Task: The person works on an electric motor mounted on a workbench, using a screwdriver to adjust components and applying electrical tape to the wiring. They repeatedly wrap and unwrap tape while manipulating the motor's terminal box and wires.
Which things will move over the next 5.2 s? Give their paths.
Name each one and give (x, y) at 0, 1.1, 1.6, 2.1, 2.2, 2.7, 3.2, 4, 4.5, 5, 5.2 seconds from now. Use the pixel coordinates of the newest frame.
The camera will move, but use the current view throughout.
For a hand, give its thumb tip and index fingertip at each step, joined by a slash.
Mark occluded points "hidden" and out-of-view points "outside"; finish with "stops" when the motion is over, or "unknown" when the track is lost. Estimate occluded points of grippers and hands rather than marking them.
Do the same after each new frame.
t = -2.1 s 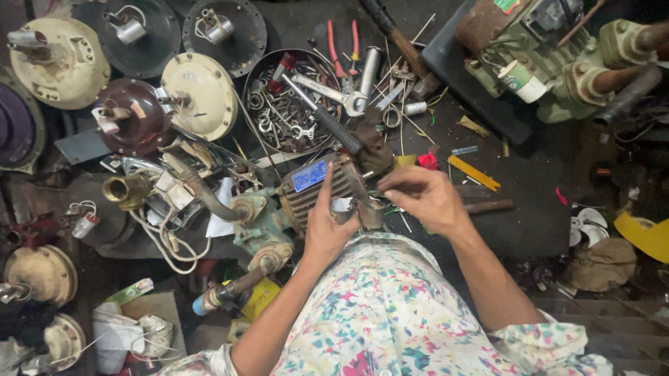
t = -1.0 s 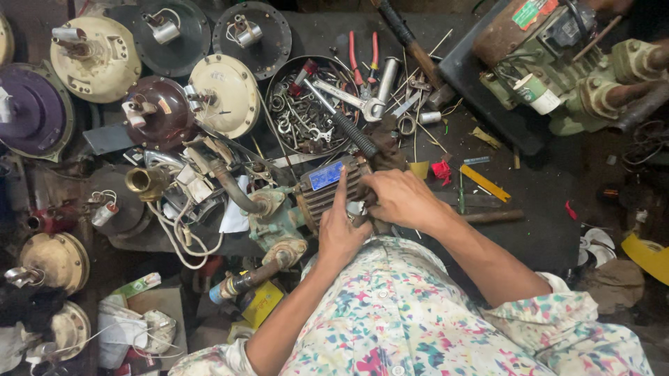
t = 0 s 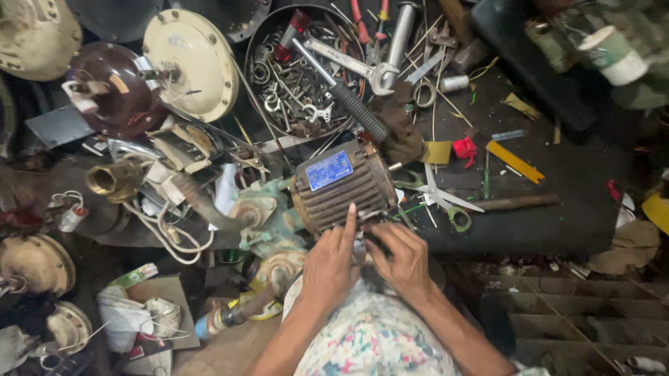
cylindrical capacitor with green label: (359, 249) (358, 253) (364, 248) (362, 255) (359, 254) (359, 261) (357, 264) (348, 252) (349, 245) (348, 240) (351, 239)
left hand: (359, 260)/(347, 205) (354, 285)/(348, 239) (362, 266)/(357, 239) (358, 278)/(362, 244) (354, 284)/(358, 244) (356, 287)/(362, 248) (356, 280)/(359, 251) (357, 271)/(321, 223) (362, 264)/(324, 222) (354, 263)/(329, 224) (354, 265)/(337, 220)
right hand: (369, 243)/(372, 228) (370, 250)/(373, 238) (370, 254)/(377, 241) (370, 255)/(377, 253) (372, 258)/(373, 252) (369, 256)/(372, 242) (366, 265)/(367, 249) (367, 243)/(367, 233) (366, 237)/(366, 228) stops

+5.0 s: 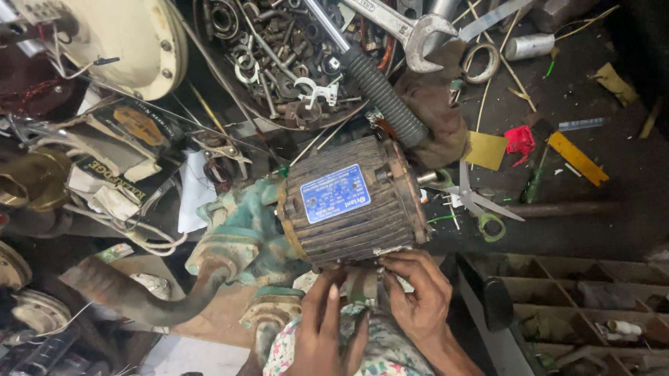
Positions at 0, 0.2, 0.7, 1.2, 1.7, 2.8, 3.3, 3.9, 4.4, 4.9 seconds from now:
electric pump motor with blue label and pipes: (332, 207) (332, 207) (332, 207) (332, 207) (332, 207) (336, 174) (339, 164) (341, 149) (348, 145) (356, 144)
cylindrical capacitor with green label: (362, 285) (365, 282) (372, 280) (378, 275) (378, 273) (370, 256) (369, 241) (369, 234) (373, 227) (382, 235)
left hand: (368, 314)/(336, 277) (367, 311)/(349, 269) (372, 311)/(361, 266) (368, 296)/(372, 266) (375, 297)/(370, 263) (366, 275)/(365, 209) (362, 264)/(367, 219) (359, 253)/(364, 201) (363, 250)/(369, 197) (367, 249)/(377, 197)
right hand: (389, 272)/(388, 259) (388, 270)/(390, 259) (390, 267)/(394, 257) (392, 266)/(394, 254) (391, 263)/(395, 249) (385, 249)/(390, 236) (384, 240)/(390, 223) (384, 234)/(391, 218) (387, 229)/(392, 215) (438, 223)/(441, 212)

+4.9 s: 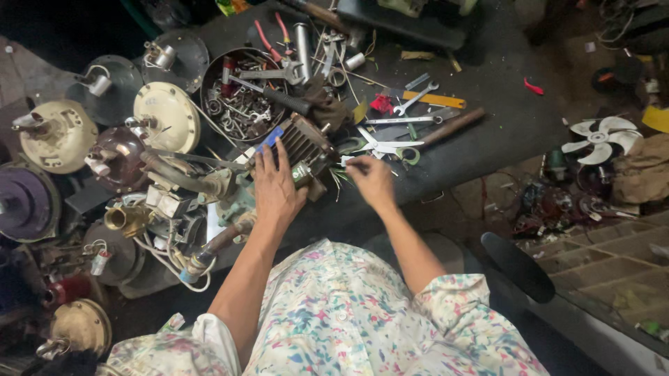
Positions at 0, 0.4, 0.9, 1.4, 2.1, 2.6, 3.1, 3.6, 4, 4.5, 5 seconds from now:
small green screwdriver: (412, 131) (396, 143) (372, 162) (341, 187) (327, 186) (319, 184) (317, 183) (314, 184) (316, 184) (314, 182) (316, 187)
long silver combination wrench: (401, 120) (402, 121) (397, 106) (392, 98) stops
right hand: (347, 167)/(348, 162) (404, 138)/(409, 129) (411, 125)/(407, 115) (342, 192)/(338, 180) (336, 192)/(331, 184) (330, 194)/(324, 186) (327, 193)/(321, 184) (325, 197)/(319, 187) (322, 195)/(318, 186) (325, 202)/(317, 183) (322, 195)/(318, 185)

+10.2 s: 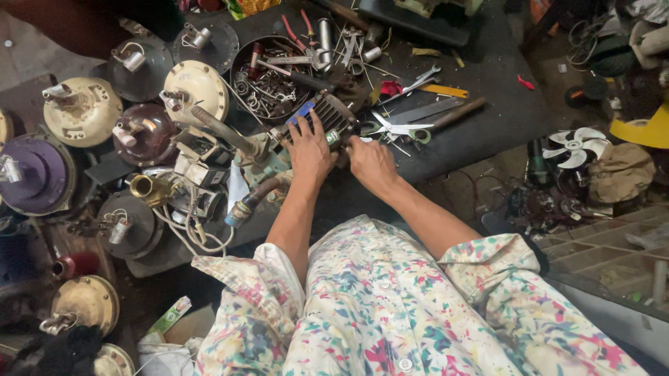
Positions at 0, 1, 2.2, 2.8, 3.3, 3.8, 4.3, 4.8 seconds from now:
electric pump motor with blue label and pipes: (316, 123) (313, 126) (314, 124) (314, 121) (310, 110) (311, 116) (313, 121) (315, 130)
small green screwdriver: (346, 145) (340, 147) (340, 152) (350, 156) (438, 115) (410, 84) (427, 87) (427, 87)
cylindrical capacitor with green label: (331, 137) (330, 139) (332, 137) (330, 136) (325, 127) (329, 132) (321, 126) (327, 116)
left hand: (336, 156)/(309, 111) (335, 156)/(307, 112) (335, 157)/(307, 111) (335, 152)/(306, 106) (330, 150)/(303, 95) (333, 159)/(302, 103) (323, 150)/(297, 107) (341, 136)/(328, 132)
right hand: (348, 151)/(352, 149) (348, 155)/(351, 152) (350, 154)/(350, 151) (354, 162)/(353, 153) (435, 122)/(436, 112) (420, 97)/(415, 88) (394, 147)/(391, 144) (389, 131)/(386, 125)

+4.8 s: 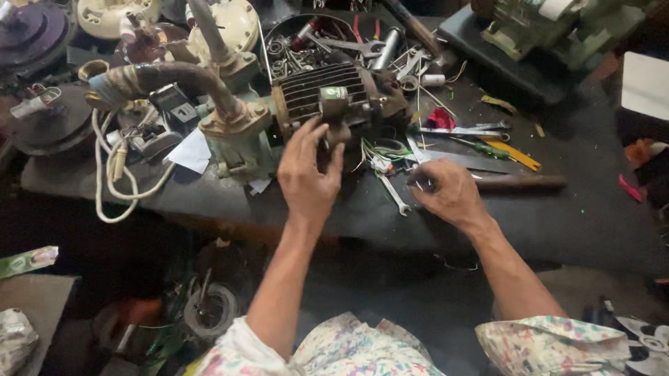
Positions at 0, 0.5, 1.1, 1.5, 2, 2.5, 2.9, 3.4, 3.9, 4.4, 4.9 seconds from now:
electric pump motor with blue label and pipes: (305, 110) (315, 101) (297, 102) (295, 102) (309, 100) (320, 100) (312, 100) (318, 99) stops
small green screwdriver: (483, 148) (483, 148) (483, 148) (483, 148) (483, 148) (483, 148) (509, 144) (379, 144) (361, 144) (366, 122) (357, 121)
cylindrical capacitor with green label: (333, 100) (354, 98) (333, 104) (333, 101) (348, 96) stops
green-handled scissors: (420, 157) (420, 157) (420, 157) (420, 157) (420, 157) (466, 168) (438, 180) stops
left hand: (339, 143)/(323, 124) (352, 150)/(332, 138) (354, 156)/(324, 141) (348, 154)/(323, 141) (350, 156)/(327, 145) (349, 157)/(331, 152) (348, 157)/(330, 152) (355, 156)/(335, 148) stops
right hand: (413, 189)/(414, 178) (392, 128)/(387, 106) (320, 94)/(320, 82) (325, 85)/(331, 72) (460, 158)/(462, 142) (487, 182)/(489, 164) (512, 151)/(518, 133) (401, 165)/(409, 156) (374, 165)/(372, 160) (365, 131)/(368, 107) (356, 131)/(360, 112)

